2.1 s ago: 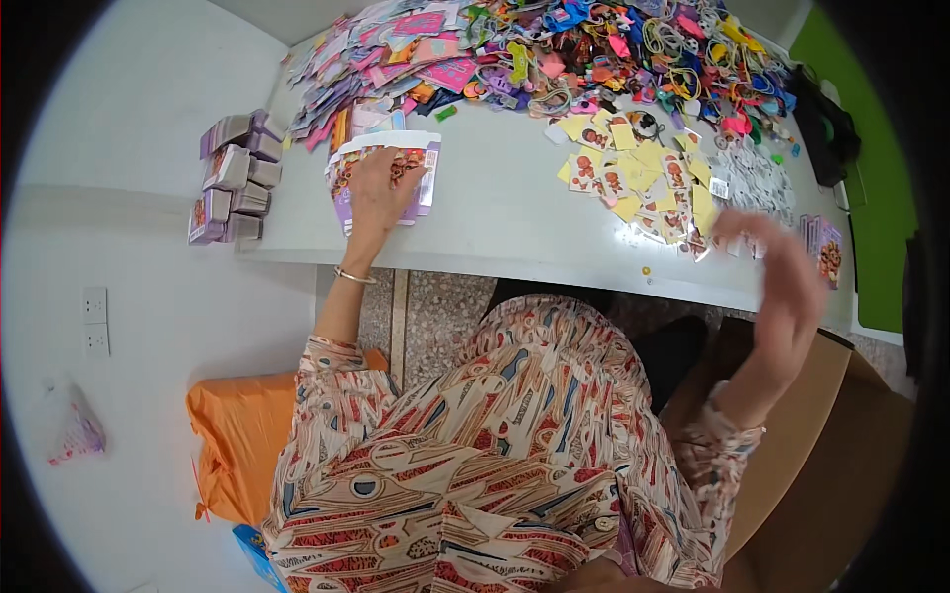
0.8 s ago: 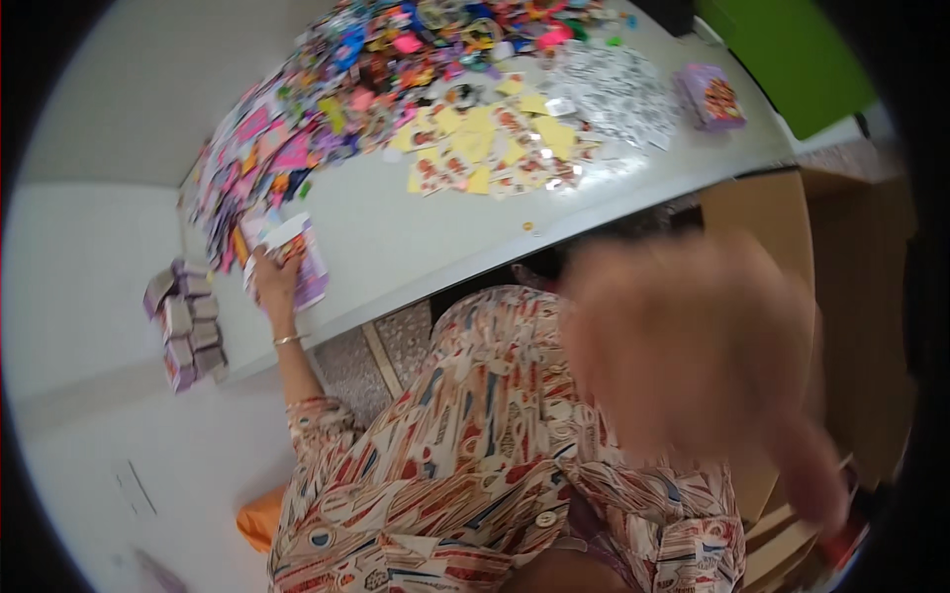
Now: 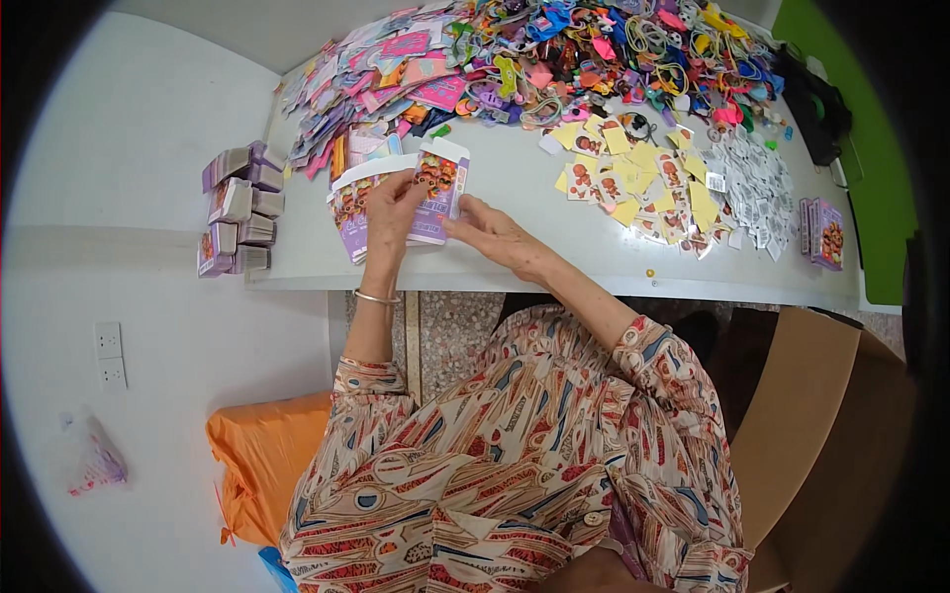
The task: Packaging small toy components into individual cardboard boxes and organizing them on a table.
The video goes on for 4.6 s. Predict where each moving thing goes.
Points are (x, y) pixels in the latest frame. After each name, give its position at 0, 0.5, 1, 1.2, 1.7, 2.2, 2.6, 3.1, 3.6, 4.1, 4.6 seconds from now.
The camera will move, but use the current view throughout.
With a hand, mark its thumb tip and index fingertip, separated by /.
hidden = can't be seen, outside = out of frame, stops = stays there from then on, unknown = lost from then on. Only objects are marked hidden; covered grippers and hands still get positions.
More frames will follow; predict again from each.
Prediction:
purple cartoon toy box: (436, 193) (532, 198) (649, 238) (684, 264) (761, 332) (736, 319) (731, 304) (708, 280) (648, 244) (650, 253) (644, 257)
left hand: (421, 184)/(416, 174) (517, 226)/(518, 186) (568, 220)/(560, 153) (613, 219)/(626, 173) (758, 326)/(765, 263) (708, 300)/(721, 248) (701, 279)/(719, 236) (674, 227)/(672, 212) (626, 206)/(634, 195) (624, 227)/(638, 207) (618, 229)/(627, 218)
right hand: (443, 223)/(459, 203) (504, 191)/(513, 179) (586, 251)/(634, 177) (624, 272)/(666, 207) (666, 298)/(705, 262) (654, 306)/(695, 265) (652, 290)/(689, 259) (641, 282)/(677, 240) (611, 269)/(653, 235) (615, 275)/(649, 237) (613, 278)/(651, 246)

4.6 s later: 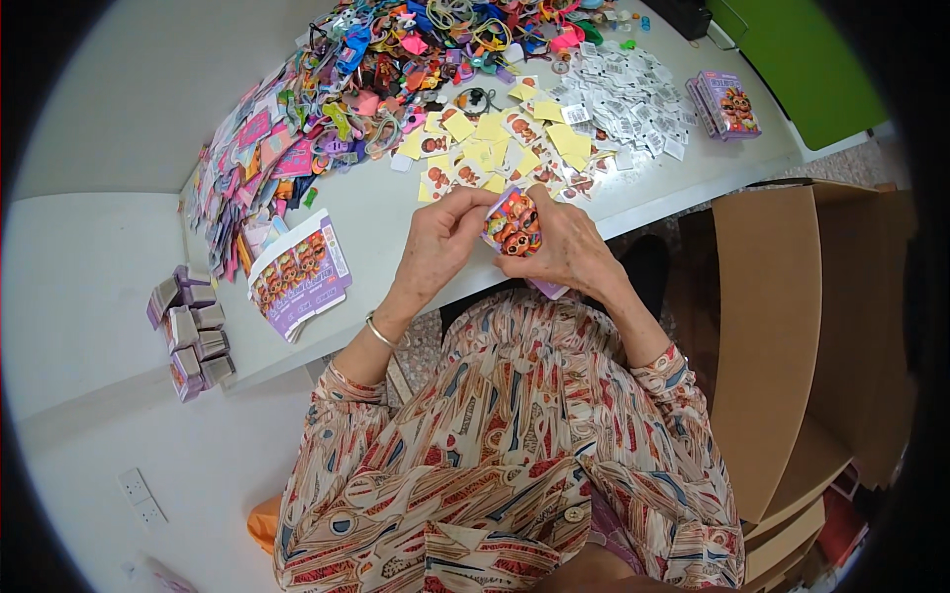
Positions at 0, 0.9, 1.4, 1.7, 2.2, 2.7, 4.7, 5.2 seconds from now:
purple cartoon toy box: (518, 231) (518, 223) (537, 208) (546, 190) (532, 194) (516, 201) (484, 193) (499, 193)
green picture card: hidden hidden hidden hidden hidden hidden (363, 146) (304, 181)
shiny purple cartoon card: hidden hidden hidden hidden hidden hidden (411, 162) (353, 191)
left hand: (487, 214)/(495, 198) (482, 206)/(488, 190) (510, 209)/(527, 203) (457, 166)/(452, 152) (428, 150)/(416, 132) (309, 168)/(301, 155) (360, 171)/(360, 169) (287, 183)/(290, 185)
right hand: (505, 262)/(534, 211) (499, 248)/(534, 178) (512, 243)/(546, 171) (531, 227)/(566, 165) (532, 232)/(560, 155) (527, 239)/(543, 164) (499, 231)/(509, 157) (510, 232)/(525, 158)

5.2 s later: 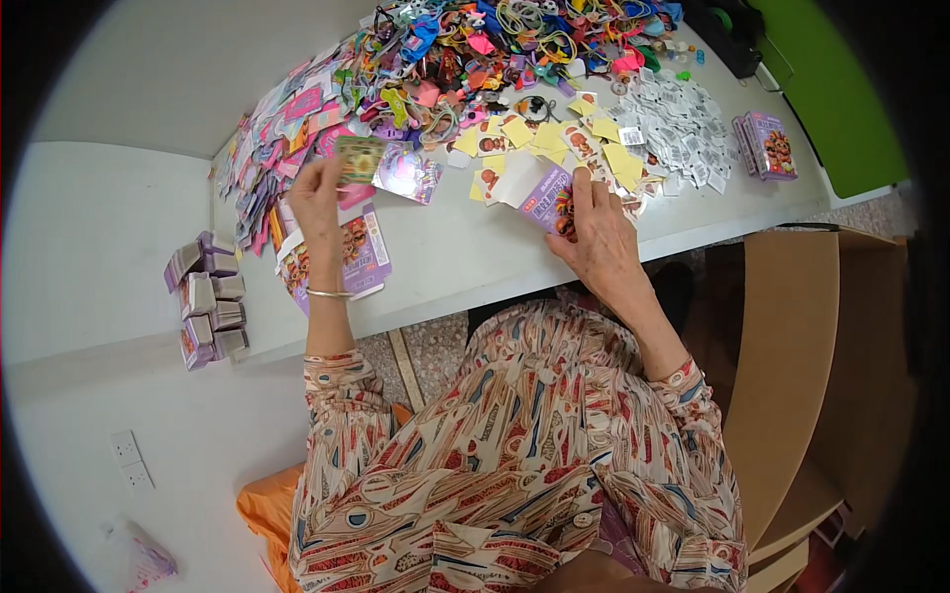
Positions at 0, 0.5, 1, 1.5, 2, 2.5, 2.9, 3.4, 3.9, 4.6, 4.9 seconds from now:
purple cartoon toy box: (552, 202) (552, 214) (558, 221) (581, 210) (579, 213) (568, 225) (561, 206) (589, 193) (679, 230) (682, 217) (653, 219)
green picture card: (356, 160) (501, 187) (506, 193) hidden hidden hidden hidden hidden hidden hidden hidden
yellow-backed sticker: hidden hidden hidden hidden (484, 133) (530, 160) (520, 128) (549, 172) hidden hidden hidden
small white packet: hidden hidden hidden hidden hidden hidden hidden hidden (633, 135) (654, 140) hidden
left hand: (339, 159)/(342, 162) (463, 170)/(465, 165) (469, 184)/(471, 180) (481, 148)/(481, 134) (470, 134)/(469, 128) (508, 154)/(506, 152) (507, 126)/(513, 127) (533, 163)/(535, 152) (625, 129)/(619, 119) (642, 141)/(627, 139) (635, 196)/(640, 187)
right hand: (557, 241)/(582, 171) (559, 252)/(579, 182) (558, 260)/(587, 190) (587, 250)/(616, 187) (582, 255)/(616, 186) (584, 261)/(597, 187) (569, 251)/(577, 174) (589, 237)/(612, 164) (662, 265)/(708, 216) (671, 250)/(713, 210) (648, 254)/(685, 204)

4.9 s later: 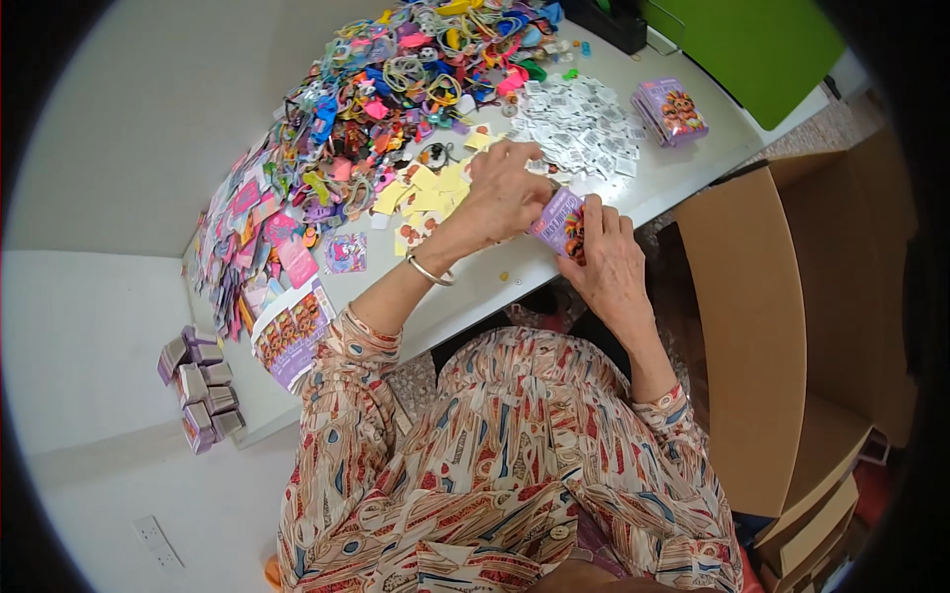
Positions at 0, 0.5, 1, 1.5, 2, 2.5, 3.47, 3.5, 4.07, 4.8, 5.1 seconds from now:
purple cartoon toy box: (564, 225) (558, 219) (553, 219) (550, 217) (549, 216) (548, 217) (540, 201) (543, 200) (537, 204) (536, 217) (531, 217)
small green toy: hidden hidden hidden hidden hidden hidden (431, 112) (447, 111) (514, 178) hidden hidden
left hand: (539, 209)/(544, 199) (451, 125)/(430, 116) (459, 130)/(442, 114) (449, 125)/(437, 114) (420, 107)/(417, 108) (430, 135)/(431, 134) (430, 120)/(418, 120) (441, 123)/(432, 121) (507, 192)/(509, 175) (517, 206)/(517, 199) (518, 213)/(503, 178)
right hand: (570, 260)/(591, 200) (560, 256)/(586, 199) (560, 255)/(584, 202) (558, 255)/(580, 203) (557, 257)/(578, 204) (559, 256)/(579, 205) (553, 245)/(574, 196) (552, 243)/(573, 194) (540, 243)/(565, 184) (522, 244)/(560, 185) (516, 244)/(554, 173)

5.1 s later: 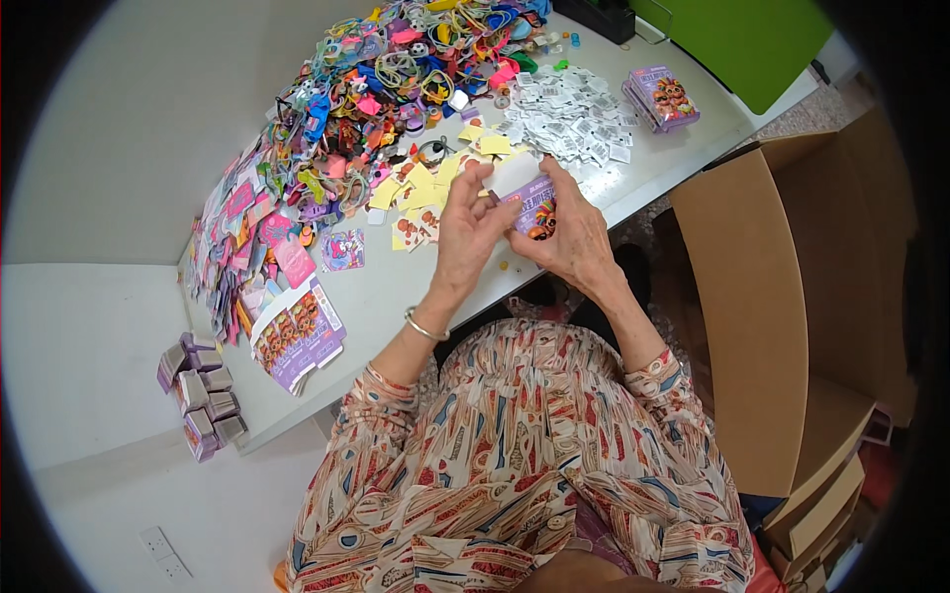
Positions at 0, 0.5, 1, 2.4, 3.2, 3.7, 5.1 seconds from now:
purple cartoon toy box: (531, 206) (533, 219) (530, 218) (535, 228) (533, 238) (532, 229) (683, 89)
left hand: (518, 202)/(502, 168) (533, 218)/(531, 192) (536, 225)/(519, 184) (520, 211)/(527, 200) (511, 240)/(519, 212) (512, 228)/(511, 205) (476, 278)/(464, 251)
right hand: (517, 233)/(552, 162) (521, 243)/(544, 176) (524, 238)/(540, 174) (531, 254)/(547, 181) (524, 262)/(542, 187) (521, 253)/(539, 182) (667, 86)/(682, 48)

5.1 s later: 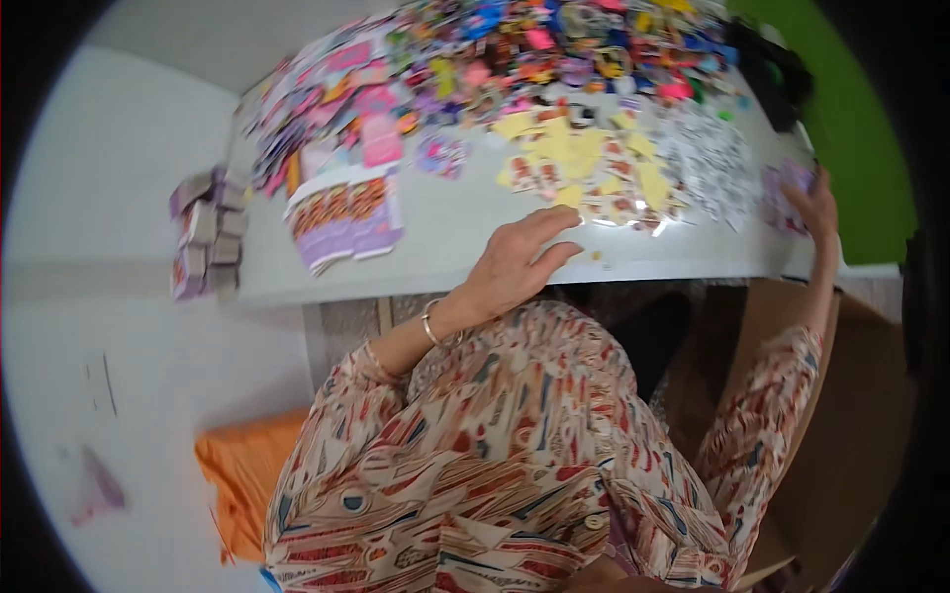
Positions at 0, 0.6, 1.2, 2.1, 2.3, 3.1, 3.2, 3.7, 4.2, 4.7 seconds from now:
purple cartoon toy box: (373, 208) (373, 208) (369, 208) (443, 224) (496, 207) (577, 218) (576, 222) (581, 241) (584, 253) (591, 254)
left hand: (570, 250)/(570, 220) (398, 224)/(343, 200) (384, 215)/(346, 191) (453, 245)/(449, 219) (498, 261)/(496, 221) (551, 222)/(544, 176) (548, 223)/(545, 184) (544, 229)/(553, 204) (552, 263)/(575, 205) (559, 239)/(573, 198)
right hand: (786, 182)/(813, 160) (718, 172)/(767, 141) (446, 260)/(459, 203) (427, 217)/(440, 209) (476, 218)/(490, 198) (546, 240)/(568, 205) (546, 243)/(568, 206) (562, 265)/(562, 236) stops

